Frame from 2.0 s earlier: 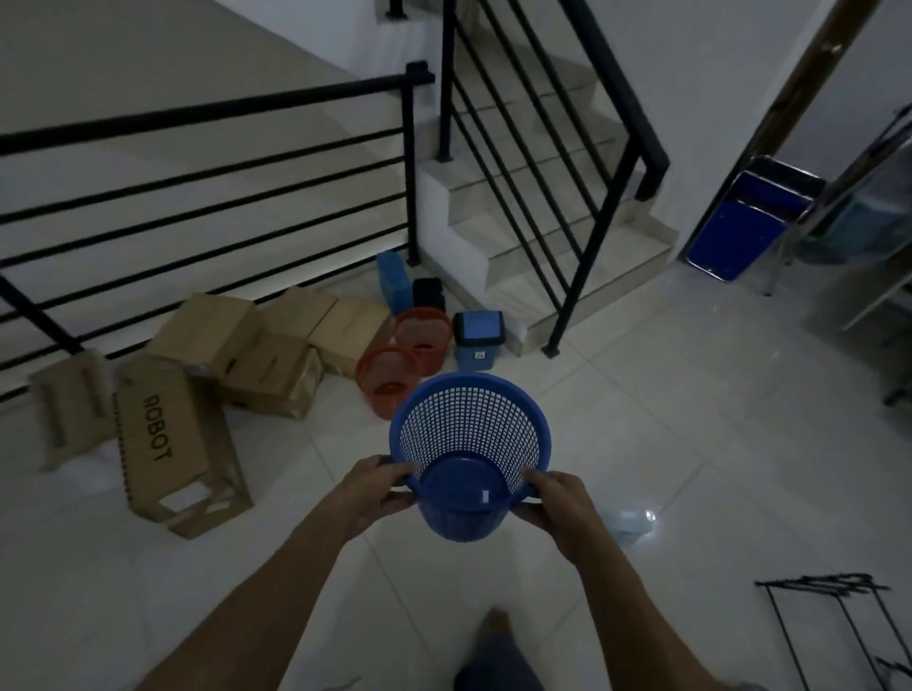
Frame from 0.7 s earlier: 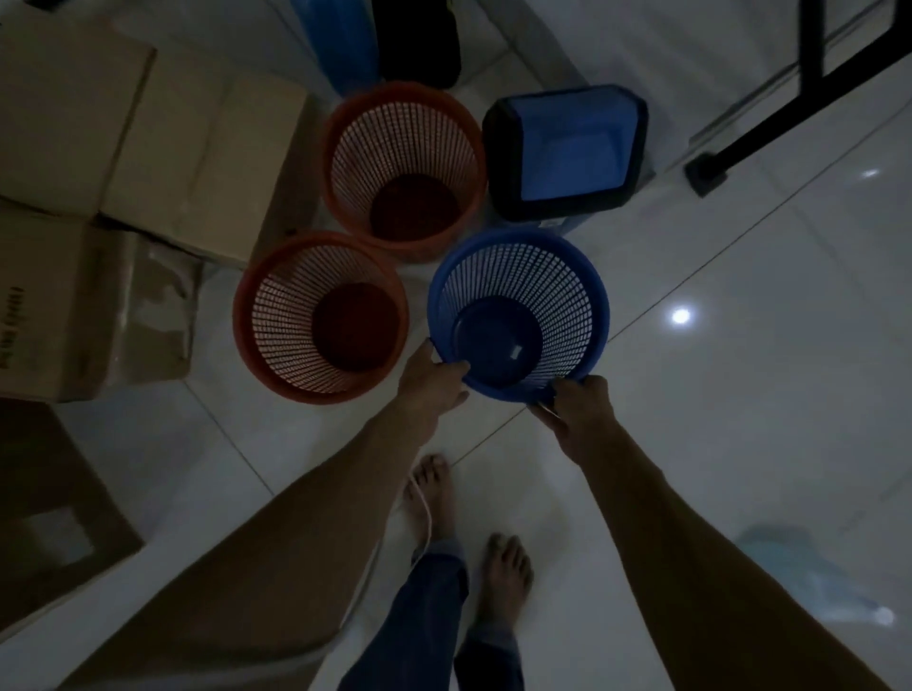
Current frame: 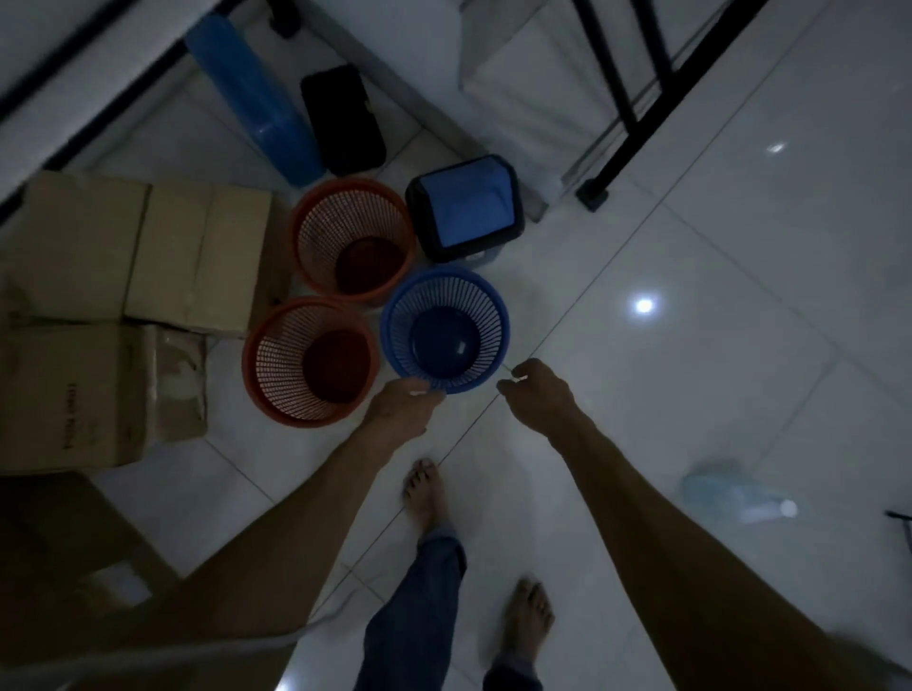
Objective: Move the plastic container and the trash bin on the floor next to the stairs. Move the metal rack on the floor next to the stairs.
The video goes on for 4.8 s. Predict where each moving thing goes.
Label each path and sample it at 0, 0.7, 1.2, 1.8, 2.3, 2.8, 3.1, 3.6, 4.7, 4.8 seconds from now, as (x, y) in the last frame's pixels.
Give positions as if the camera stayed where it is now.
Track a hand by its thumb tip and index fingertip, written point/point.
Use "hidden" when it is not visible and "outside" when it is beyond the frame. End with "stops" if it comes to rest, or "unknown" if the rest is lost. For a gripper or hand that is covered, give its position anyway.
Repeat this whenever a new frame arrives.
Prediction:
black metal wire rack: (901, 524) (901, 524) (901, 524) (901, 524) (901, 524) (901, 524) (901, 524) (901, 524) (905, 534) outside
left hand: (443, 392)/(431, 388) outside unknown
right hand: (503, 376)/(519, 368) outside unknown

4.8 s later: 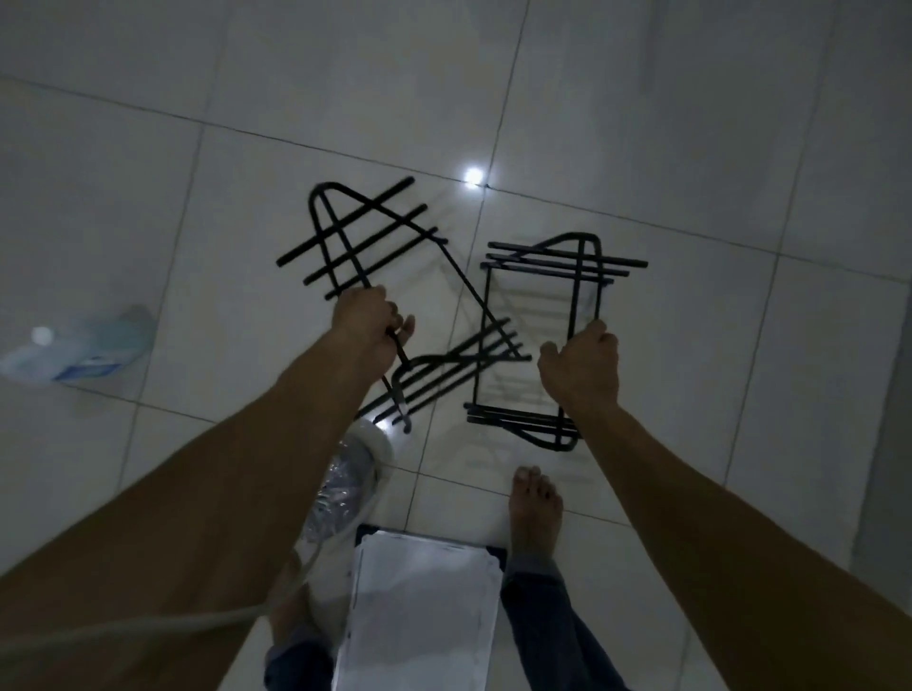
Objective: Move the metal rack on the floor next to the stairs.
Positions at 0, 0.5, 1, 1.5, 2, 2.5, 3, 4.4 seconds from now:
black metal wire rack: (403, 299) (274, 348) outside hidden hidden hidden hidden outside
left hand: (385, 295)/(391, 287) (189, 432)/(201, 416) unknown
right hand: (550, 343)/(600, 323) (214, 294)/(241, 325) unknown

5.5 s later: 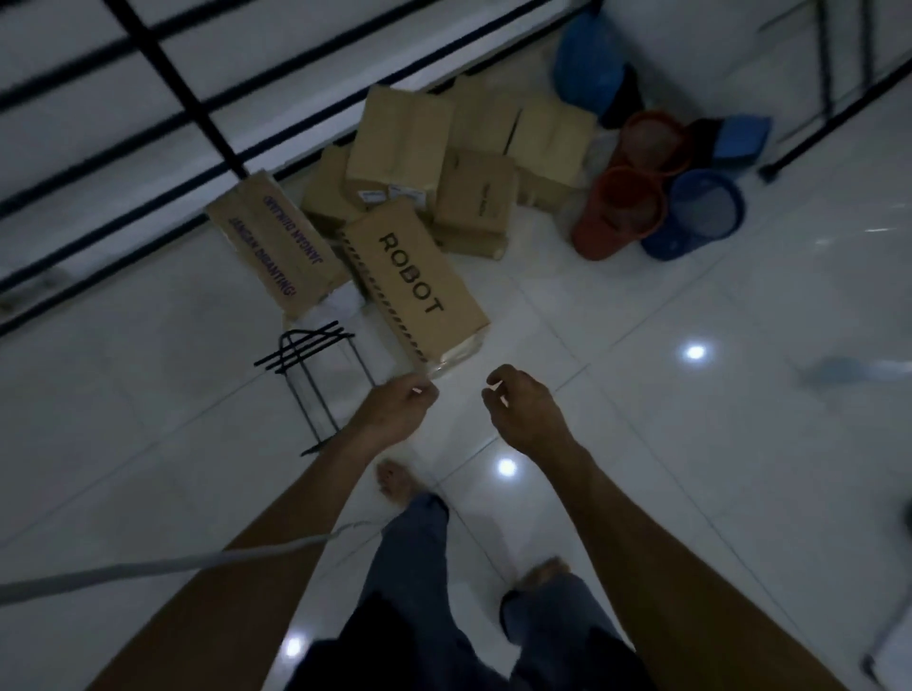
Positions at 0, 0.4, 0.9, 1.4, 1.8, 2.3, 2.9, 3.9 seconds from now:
left hand: (438, 388)/(439, 394) (798, 520)/(779, 514) outside outside outside outside outside outside
right hand: (487, 391)/(492, 385) (882, 527)/(866, 505) outside outside outside outside outside outside

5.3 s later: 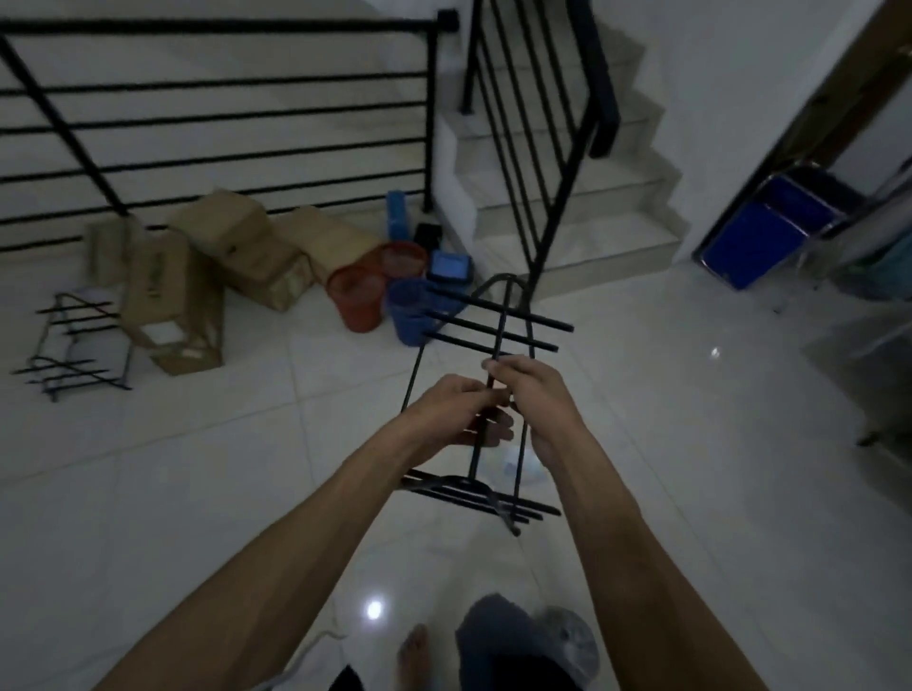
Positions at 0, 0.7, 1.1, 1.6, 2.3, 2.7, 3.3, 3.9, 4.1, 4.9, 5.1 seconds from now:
black metal wire rack: (482, 403) (199, 260) (67, 248) outside outside outside (37, 266) (47, 281) stops
left hand: (505, 390)/(511, 407) (144, 197)/(163, 214) outside/(2, 186) outside outside outside (1, 251)/(9, 249) (11, 256)/(14, 259) outside/(4, 251) outside outside
right hand: (488, 364)/(484, 369) (152, 185)/(149, 192) outside outside outside outside (19, 253)/(19, 255) (24, 256)/(27, 258) (9, 245)/(22, 250) outside outside

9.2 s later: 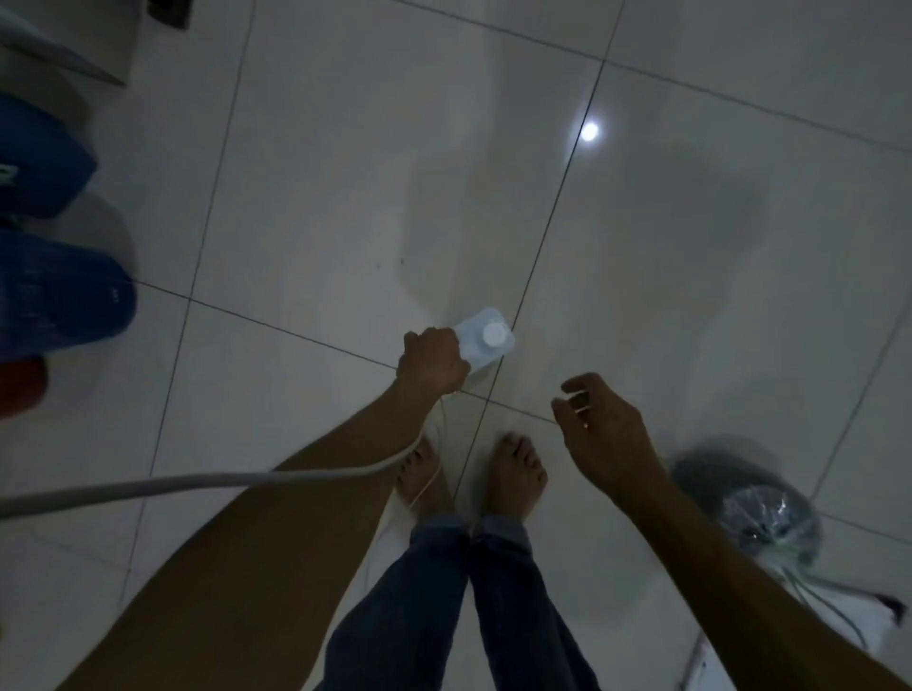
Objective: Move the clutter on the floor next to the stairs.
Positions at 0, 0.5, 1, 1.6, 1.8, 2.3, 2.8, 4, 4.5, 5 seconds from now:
translucent plastic bottle with white cap: (480, 342) (445, 317) (233, 216) (53, 187) (68, 179) (112, 196) (112, 205) stops
left hand: (467, 363)/(448, 347) (426, 334)/(415, 322) (121, 245)/(146, 238) outside outside outside outside unknown
right hand: (556, 399)/(563, 390) (471, 331)/(474, 347) (126, 207)/(161, 246) outside outside (31, 198)/(72, 200) outside unknown

